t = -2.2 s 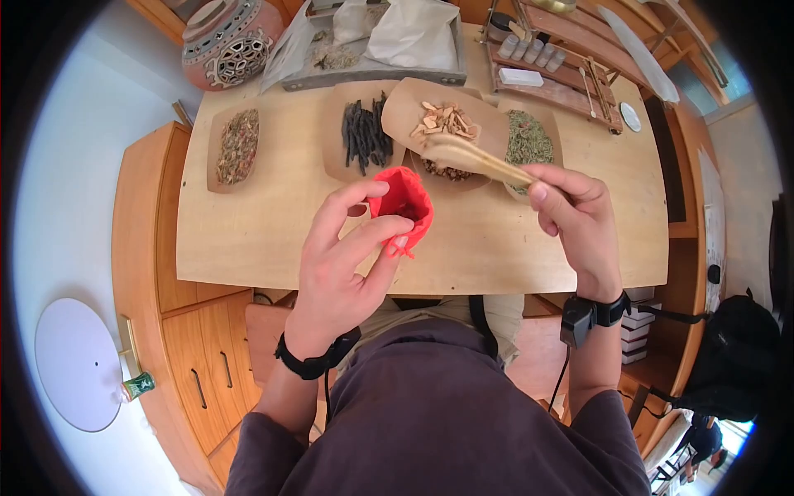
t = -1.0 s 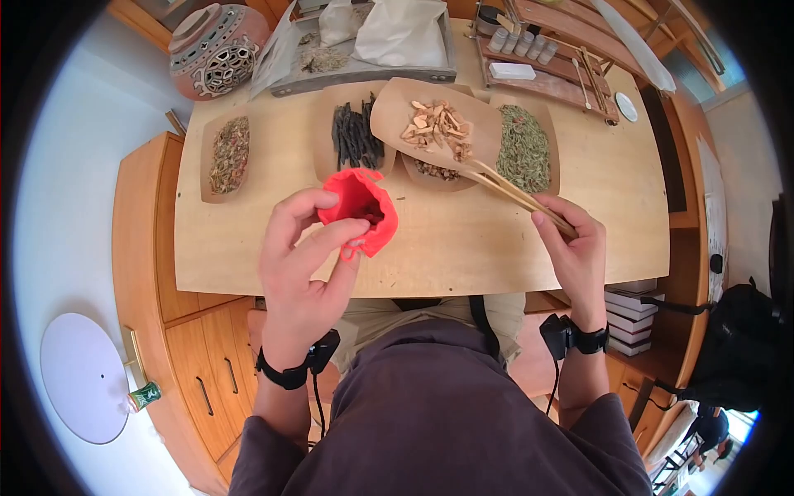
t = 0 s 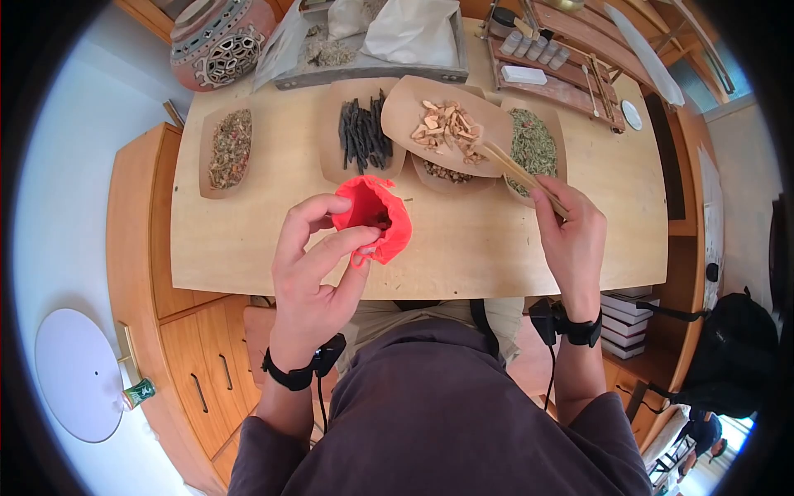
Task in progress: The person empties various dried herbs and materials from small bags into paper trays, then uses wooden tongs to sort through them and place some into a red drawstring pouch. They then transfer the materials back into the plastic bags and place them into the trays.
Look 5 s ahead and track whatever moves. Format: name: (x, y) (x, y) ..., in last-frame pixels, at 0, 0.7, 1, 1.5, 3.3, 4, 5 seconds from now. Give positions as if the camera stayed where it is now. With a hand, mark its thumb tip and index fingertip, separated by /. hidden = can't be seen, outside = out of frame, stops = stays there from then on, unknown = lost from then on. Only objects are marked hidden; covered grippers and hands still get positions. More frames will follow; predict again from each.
red drawstring pouch: (375, 218) (376, 217) (392, 219) (391, 218) hidden (389, 217) (388, 219)
wooden tongs: (521, 175) (514, 174) (459, 210) (520, 142) (480, 145) (459, 148) (471, 209)
left hand: (361, 250)/(372, 233) (362, 250)/(375, 228) (382, 253)/(399, 232) (379, 256)/(397, 238) unknown
right hand: (540, 193)/(544, 181) (543, 200)/(544, 185) (510, 238)/(509, 214) (546, 166)/(546, 157) (505, 157)/(500, 156) (482, 159)/(482, 154) (509, 227)/(507, 204)

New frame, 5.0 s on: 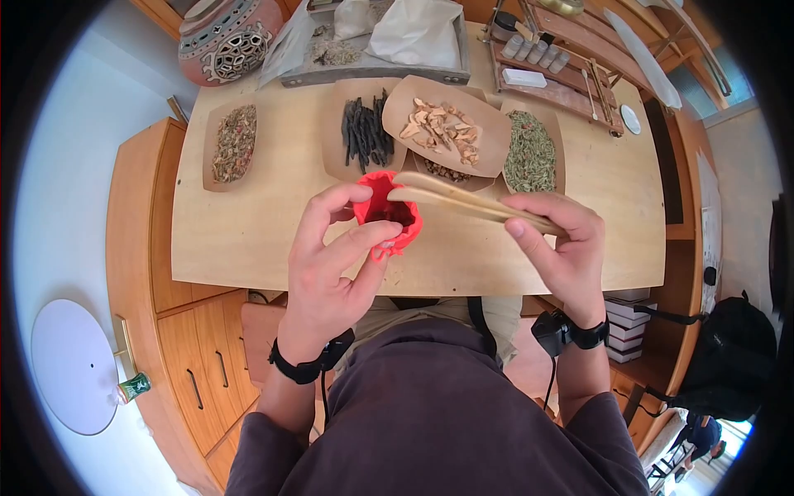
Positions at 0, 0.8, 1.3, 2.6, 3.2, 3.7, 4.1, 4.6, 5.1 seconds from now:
red drawstring pouch: (390, 212) (387, 210) (388, 208) (383, 211) (383, 220) (386, 233) (380, 225) (387, 207) (386, 209)
wooden tongs: (471, 203) (464, 134) (458, 134) (509, 170) (488, 231) stops
brown paper tray for tan herb slices: (447, 126) (447, 126) (447, 126) (447, 126) (447, 126) (447, 126) (447, 126) (447, 128) (479, 120)
pile of tan dried herb slices: (442, 128) (442, 128) (442, 128) (442, 128) (442, 128) (442, 128) (442, 128) (442, 130) (475, 124)
left hand: (376, 247)/(394, 228) (377, 246)/(392, 226) (374, 244)/(391, 224) (371, 242)/(383, 222) (363, 256)/(373, 238) (363, 281)/(367, 269) (353, 269)/(356, 254) (359, 239)/(371, 219) (358, 238)/(370, 220)
right hand: (508, 221)/(506, 199) (483, 149)/(480, 128) (477, 145)/(476, 133) (527, 191)/(525, 173) (511, 247)/(519, 237) (522, 241)/(536, 217) (483, 196)/(517, 135) (473, 181)/(497, 138) (508, 165)/(526, 130)

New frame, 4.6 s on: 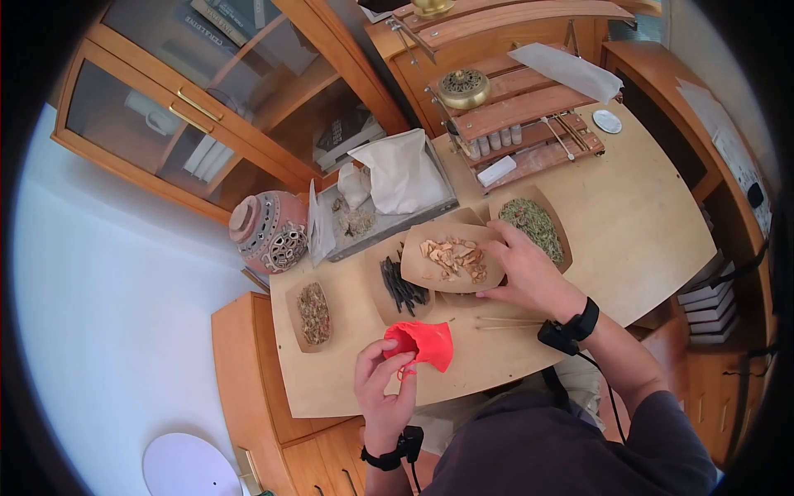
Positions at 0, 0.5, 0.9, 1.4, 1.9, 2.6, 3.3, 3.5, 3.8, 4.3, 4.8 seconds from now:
red drawstring pouch: (421, 343) (420, 344) (424, 342) (424, 337) (428, 339) (437, 342) (432, 349) (428, 352) stops
brown paper tray for tan herb slices: (453, 257) (466, 245) (500, 273) (504, 328) (518, 328) (524, 324) (516, 335) (510, 335) (507, 336) (507, 334) (514, 322)
pile of tan dried herb slices: (453, 257) (469, 246) (500, 273) (505, 323) (517, 324) (520, 318) (497, 339) (481, 339) (477, 342) (470, 339) (479, 339)
left hand: (410, 369)/(410, 356) (409, 369)/(410, 357) (416, 363)/(413, 345) (427, 362)/(434, 347) (433, 362)/(443, 351) (441, 366)/(441, 356) (441, 375)/(444, 366) (440, 377)/(441, 369) stops
right hand: (484, 292)/(486, 250) (495, 274)/(495, 240) (546, 310)/(545, 247) (551, 358)/(539, 287) (504, 383)/(504, 298) (484, 366)/(494, 294) (466, 377)/(462, 321) (457, 383)/(450, 320) (461, 383)/(449, 321) (466, 385)/(449, 312) (469, 385)/(447, 311)

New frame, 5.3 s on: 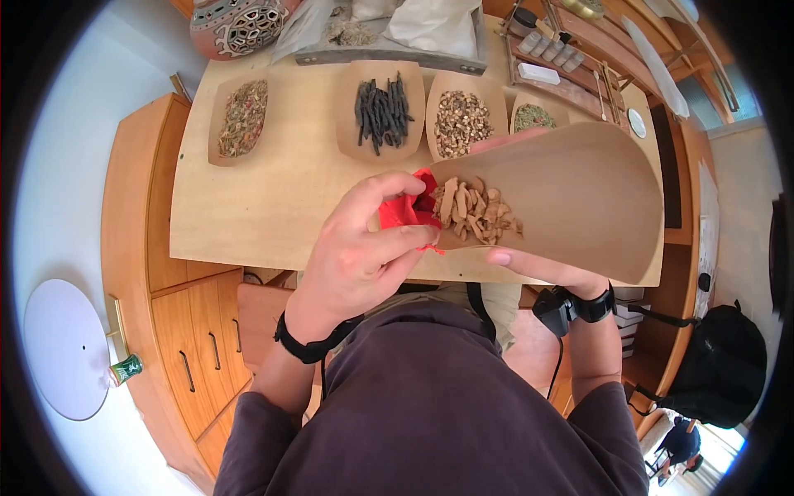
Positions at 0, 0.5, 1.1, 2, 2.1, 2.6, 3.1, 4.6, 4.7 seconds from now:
red drawstring pouch: (409, 206) (412, 207) (412, 203) (411, 201) (417, 200) (387, 187) (346, 196) (357, 227) (396, 238)
brown paper tray for tan herb slices: (550, 198) (553, 203) (554, 211) (550, 219) (561, 210) (565, 229) (492, 236) (344, 208) (344, 208)
left hand: (414, 242)/(430, 232) (415, 242)/(430, 233) (411, 242)/(425, 232) (407, 238)/(424, 229) (405, 236)/(421, 226) (366, 213)/(373, 195) (317, 211)/(322, 193) (315, 249)/(295, 240) (365, 254)/(356, 244)
right hand: (485, 255)/(493, 157) (473, 261)/(478, 169) (471, 250)/(486, 147) (464, 261)/(480, 142) (475, 254)/(496, 133) (532, 266)/(543, 218) (481, 281)/(474, 236) (445, 221)/(432, 173) (477, 221)/(458, 193)

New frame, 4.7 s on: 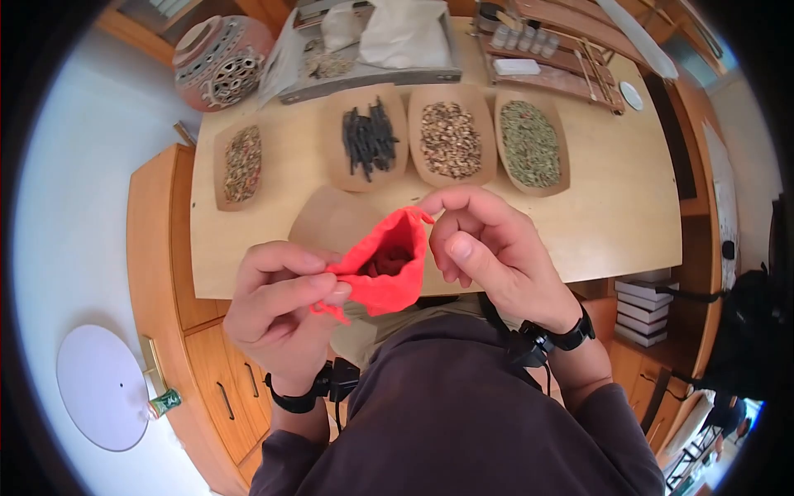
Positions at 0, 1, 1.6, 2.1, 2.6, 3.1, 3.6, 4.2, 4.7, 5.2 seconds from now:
red drawstring pouch: (386, 263) (478, 247) (478, 234) (477, 236) (474, 232) (417, 237) (356, 249) (348, 249) (274, 168) (290, 157)
brown paper tray for tan herb slices: (335, 227) (335, 227) (335, 227) (335, 227) (335, 227) (335, 227) (335, 227) (340, 245) (265, 160) (288, 148)
left hand: (346, 287)/(328, 281) (409, 255)/(418, 241) (358, 239)/(373, 230) (365, 242)/(378, 237) (367, 269)/(375, 262) (318, 285)/(319, 298) (323, 291)/(328, 303) (323, 274)/(330, 292) (242, 184)/(242, 213) (263, 161)/(256, 170)
right hand: (443, 242)/(427, 215) (562, 214)/(554, 235) (584, 206)/(580, 236) (577, 210)/(573, 225) (487, 245)/(488, 214) (429, 248)/(421, 218) (424, 240)/(396, 227) (496, 250)/(487, 248) (502, 255)/(491, 251) (504, 256)/(493, 250)

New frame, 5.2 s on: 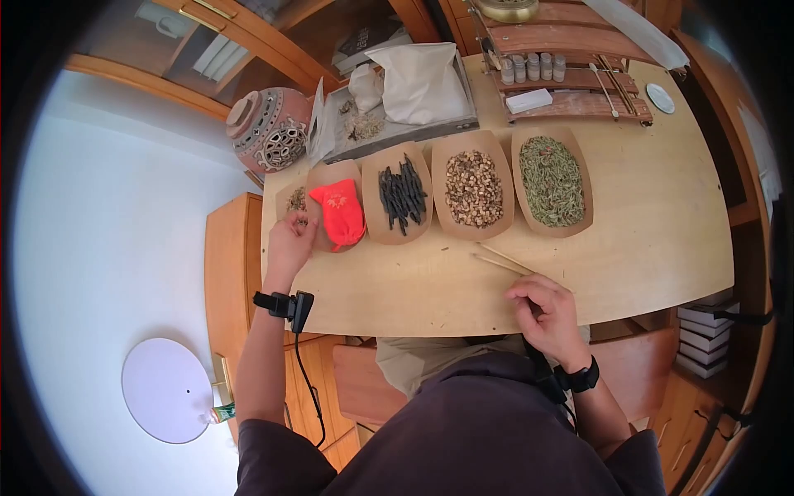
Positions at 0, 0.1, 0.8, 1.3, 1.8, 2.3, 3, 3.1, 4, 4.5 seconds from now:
paper tray of black herb sticks: (399, 193) (399, 193) (399, 193) (399, 193) (399, 193) (399, 193) (399, 193) (399, 193) (394, 186) (469, 199)
left hand: (315, 219)/(311, 226) (315, 219)/(310, 221) (428, 289)/(431, 271) (646, 407)/(679, 376) (679, 334)/(705, 305) (669, 347)/(695, 325) (408, 284)/(426, 283) (394, 274)/(413, 273) (379, 232)/(397, 246) (407, 223)/(417, 243)
right hand: (523, 300)/(510, 295) (523, 300)/(510, 295) (521, 302)/(509, 295) (675, 357)/(672, 294) (681, 443)/(713, 341) (606, 405)/(656, 356) (608, 288)/(618, 263) (605, 277)/(613, 253) (571, 228)/(573, 212) (544, 190)/(545, 171)

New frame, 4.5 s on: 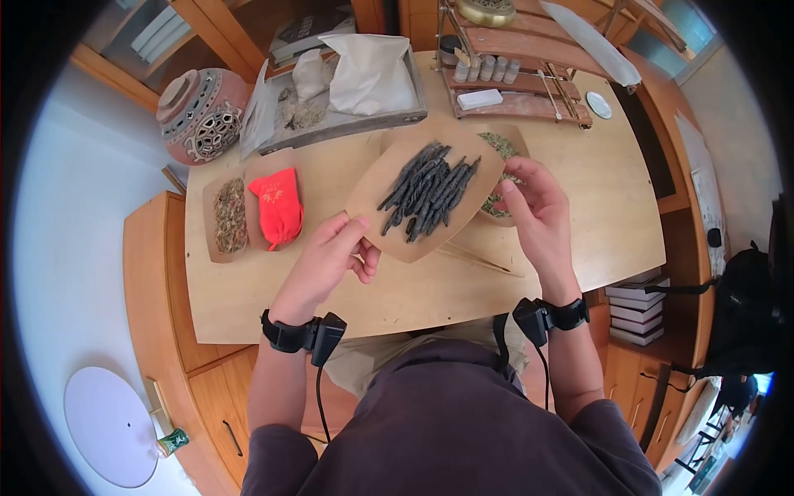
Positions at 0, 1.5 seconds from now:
left hand: (364, 214)/(372, 236) (361, 181)/(368, 187)
right hand: (506, 182)/(505, 164) (485, 178)/(485, 170)

